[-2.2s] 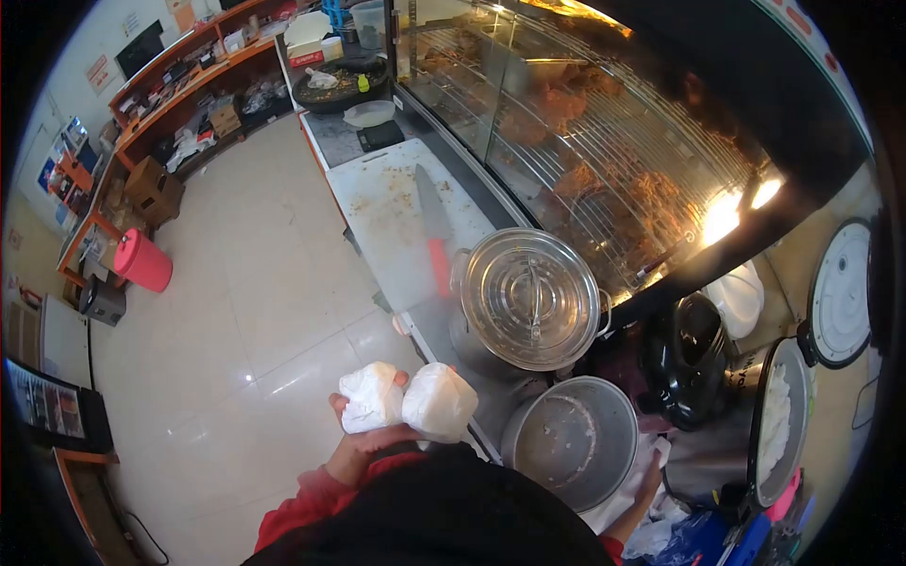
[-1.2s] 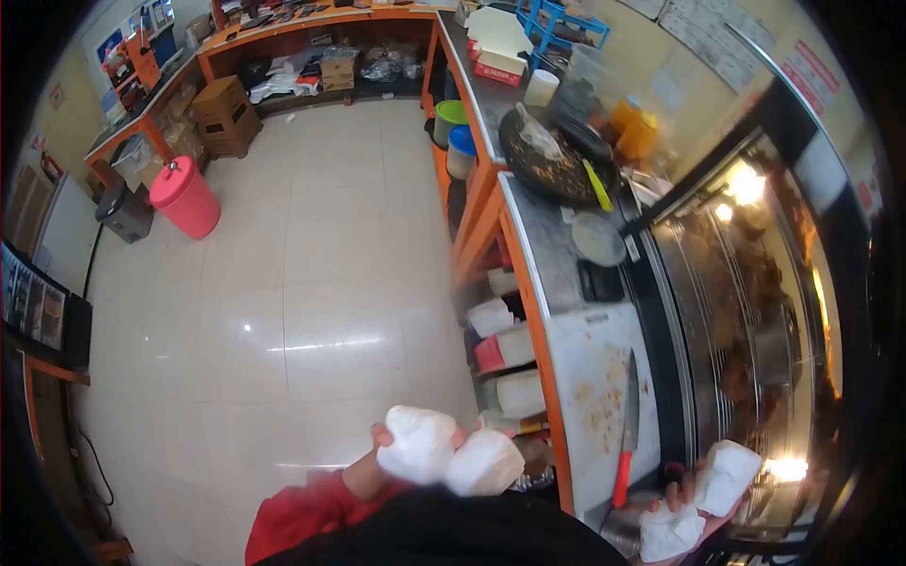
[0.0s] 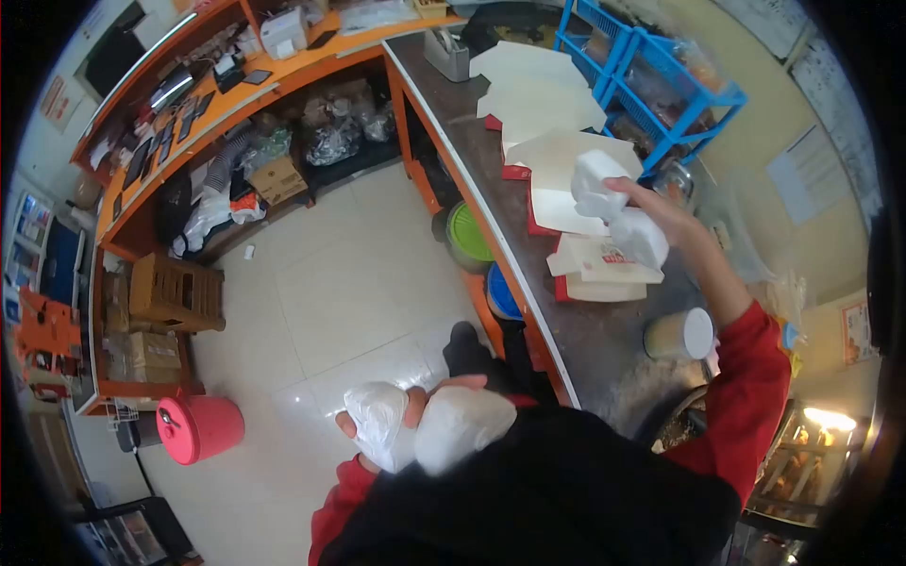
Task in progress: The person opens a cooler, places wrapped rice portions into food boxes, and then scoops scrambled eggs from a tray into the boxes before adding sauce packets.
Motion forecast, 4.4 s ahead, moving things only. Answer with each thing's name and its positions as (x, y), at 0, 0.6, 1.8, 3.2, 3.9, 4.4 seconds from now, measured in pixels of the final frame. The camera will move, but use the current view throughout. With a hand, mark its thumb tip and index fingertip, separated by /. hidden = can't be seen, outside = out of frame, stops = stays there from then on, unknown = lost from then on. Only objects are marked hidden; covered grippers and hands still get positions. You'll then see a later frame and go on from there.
white wrapped rice portion: (379, 423) (358, 84) (440, 26) hidden hidden hidden
white wrapped rice portion: (462, 427) (407, 138) (474, 65) hidden hidden hidden
white wrapped rice portion: (599, 184) (563, 196) hidden (571, 199) stops
white wrapped rice portion: (638, 238) (605, 182) hidden (609, 333) (617, 259) hidden
red and white food box: (603, 272) (603, 272) (603, 272) (603, 272) (608, 249) (617, 271)
left hand: (377, 430)/(448, 418) (348, 89)/(389, 91) (421, 28)/(461, 45) (563, 134)/(576, 99) (590, 214)/(601, 203) (682, 414)/(703, 406)
right hand: (612, 173)/(599, 200) (571, 166)/(586, 177) (451, 32)/(479, 16) (623, 330)/(625, 335) (608, 262)/(627, 258) unknown

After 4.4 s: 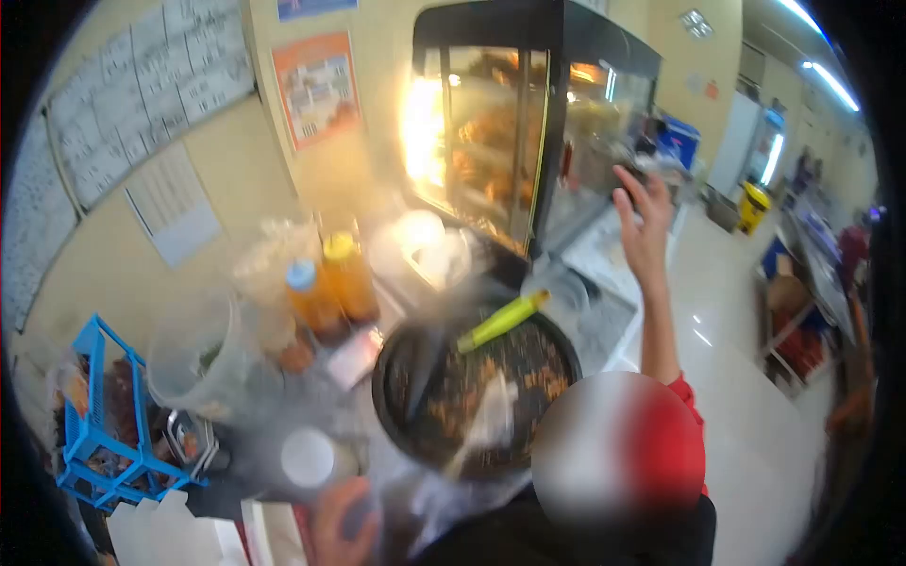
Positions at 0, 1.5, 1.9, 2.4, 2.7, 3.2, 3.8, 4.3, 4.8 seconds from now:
green vegetable packets: hidden hidden hidden hidden (193, 341) hidden outside outside outside
right hand: (618, 188)/(620, 168) (167, 365)/(164, 354) (235, 341)/(232, 331) (220, 349)/(224, 343) (202, 325)/(214, 320) (71, 473)/(70, 461) outside/(161, 562) outside/(194, 550) (204, 354)/(207, 343)

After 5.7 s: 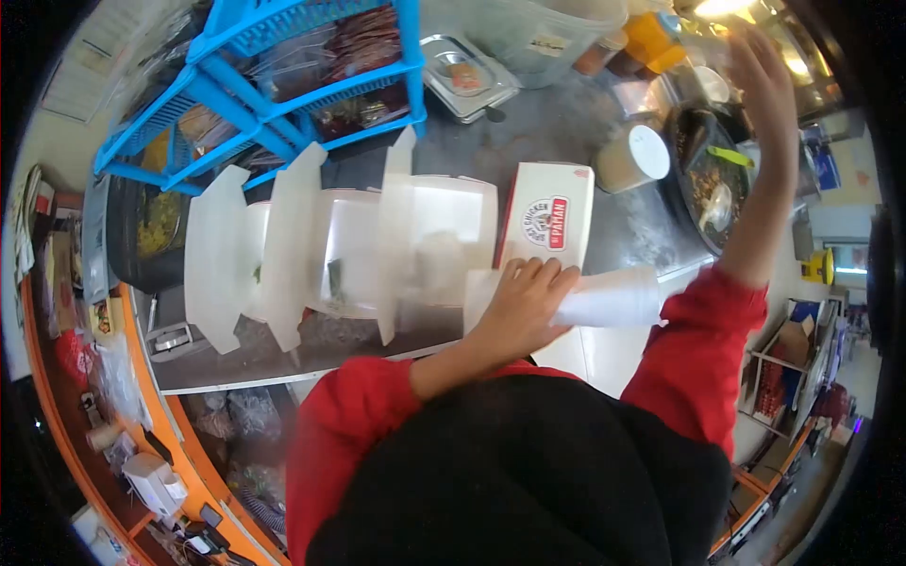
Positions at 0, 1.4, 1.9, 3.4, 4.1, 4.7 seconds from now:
printed order receipt: (580, 299) (110, 327) (108, 265) (133, 249) stops
dark transparent tray cover: (149, 226) (149, 226) (128, 216) (144, 71) stops
black scoop: (164, 191) (164, 191) (164, 191) (163, 179) (165, 213) (185, 229)
left hand: (567, 317)/(579, 274) (112, 324)/(116, 316) (112, 265)/(117, 264) (143, 254)/(139, 255) stops
right hand: (736, 37)/(728, 26) (129, 298)/(131, 277) (199, 203)/(224, 204) (154, 188)/(157, 185) (152, 211)/(158, 220) (161, 226)/(165, 228)

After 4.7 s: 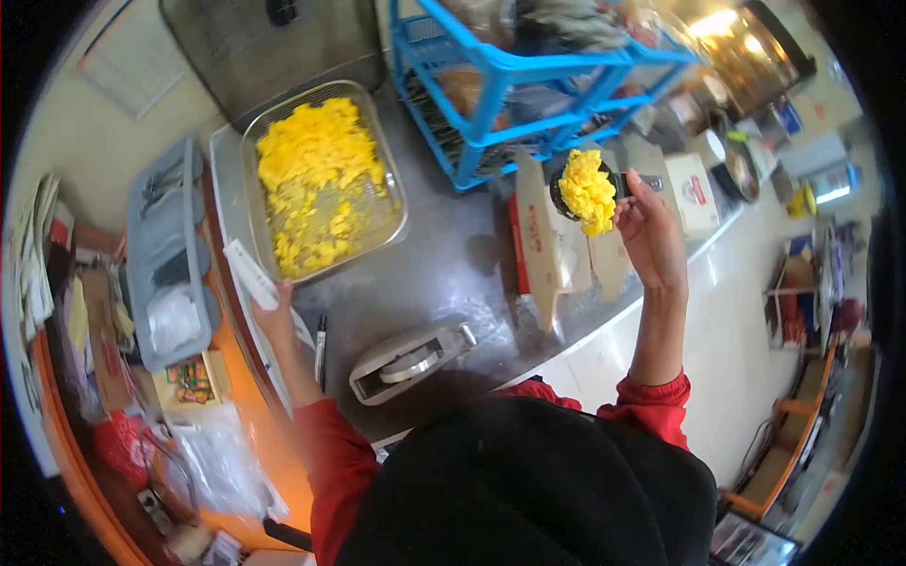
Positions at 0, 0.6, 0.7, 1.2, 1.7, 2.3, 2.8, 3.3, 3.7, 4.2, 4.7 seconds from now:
black scoop: (595, 191) (544, 222) (546, 220) (429, 206) (300, 252) (265, 247) (303, 211) (676, 200) (613, 205) (374, 195) (317, 206)
right hand: (638, 175)/(622, 180) (541, 243)/(540, 232) (546, 243)/(547, 231) (459, 211)/(460, 204) (298, 258)/(308, 254) (269, 248)/(273, 245) (320, 188)/(318, 204) (704, 210)/(695, 204) (609, 230)/(607, 219) (388, 216)/(387, 208) (325, 223)/(325, 217)

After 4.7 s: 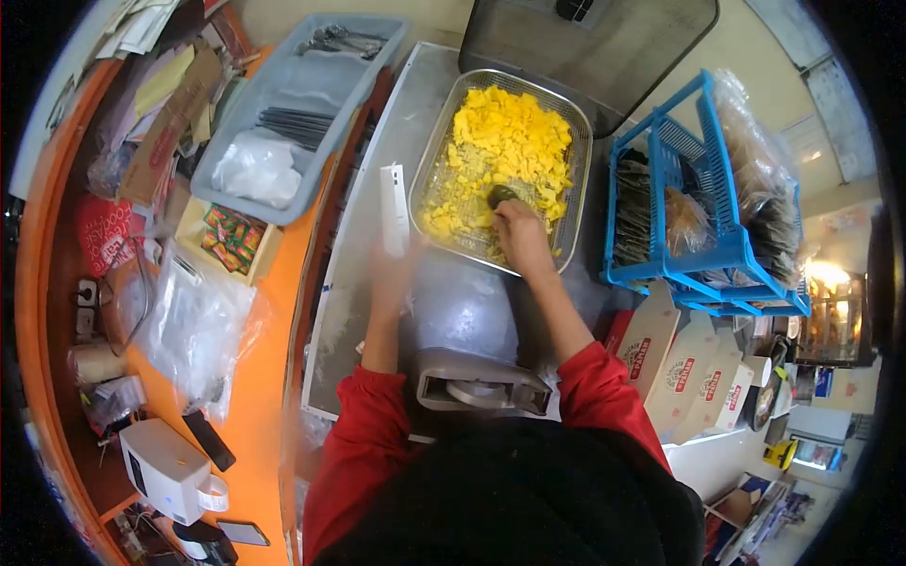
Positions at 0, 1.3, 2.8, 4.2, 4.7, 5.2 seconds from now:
printed order receipt: (394, 212) (382, 217) (406, 210) (378, 247) (773, 395) (781, 403)
black scoop: (503, 200) (706, 386) (552, 178) (700, 341) (748, 416) (711, 394)
left hand: (427, 241)/(414, 238) (406, 228)/(386, 207) (421, 239)/(406, 227) (401, 237)/(385, 207) (779, 404)/(770, 381) (795, 400)/(776, 394)
right hand: (498, 219)/(501, 214) (741, 434)/(739, 420) (561, 207)/(563, 206) (751, 382)/(748, 372) (762, 440)/(760, 434) (734, 402)/(729, 400)

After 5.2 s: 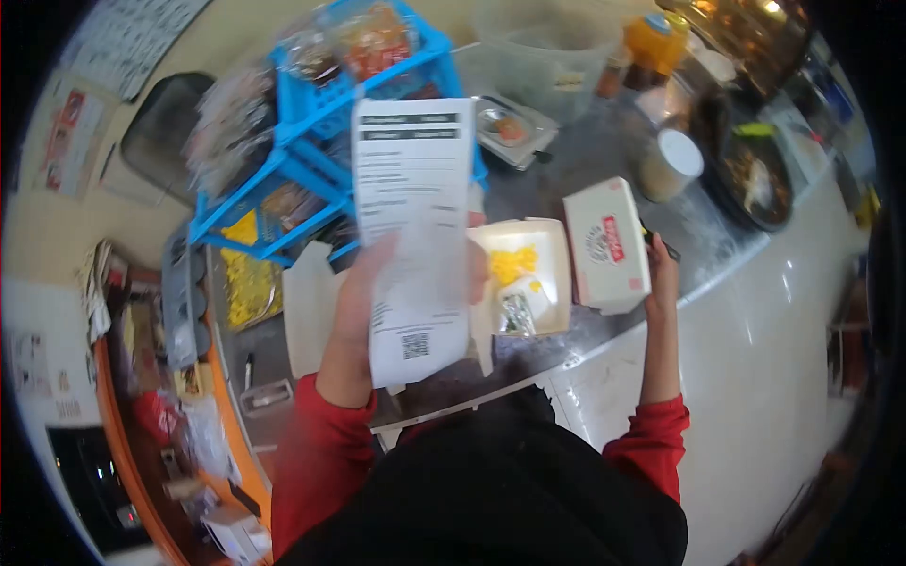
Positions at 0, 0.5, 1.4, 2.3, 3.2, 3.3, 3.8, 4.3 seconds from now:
printed order receipt: (415, 241) (304, 293) (183, 380) (202, 375) (205, 390) (202, 398) (209, 394) (209, 406)
black scoop: (654, 241) (581, 243) (365, 257) (241, 279) stops
red sauce packets: hidden hidden hidden hidden hidden hidden (315, 287) (335, 348)
left hand: (379, 221)/(468, 218) (243, 276)/(367, 249) (165, 378)/(185, 355) (198, 371)/(207, 362) (212, 390)/(215, 380) (208, 398)/(213, 389) (209, 390)/(212, 377) (210, 401)/(211, 388)
right hand: (656, 236)/(645, 238) (610, 243)/(610, 235) (245, 323)/(265, 312) (462, 191)/(454, 184) (477, 175)/(473, 168) (479, 170)/(473, 166) (311, 267)/(332, 278) (313, 336)/(335, 332)

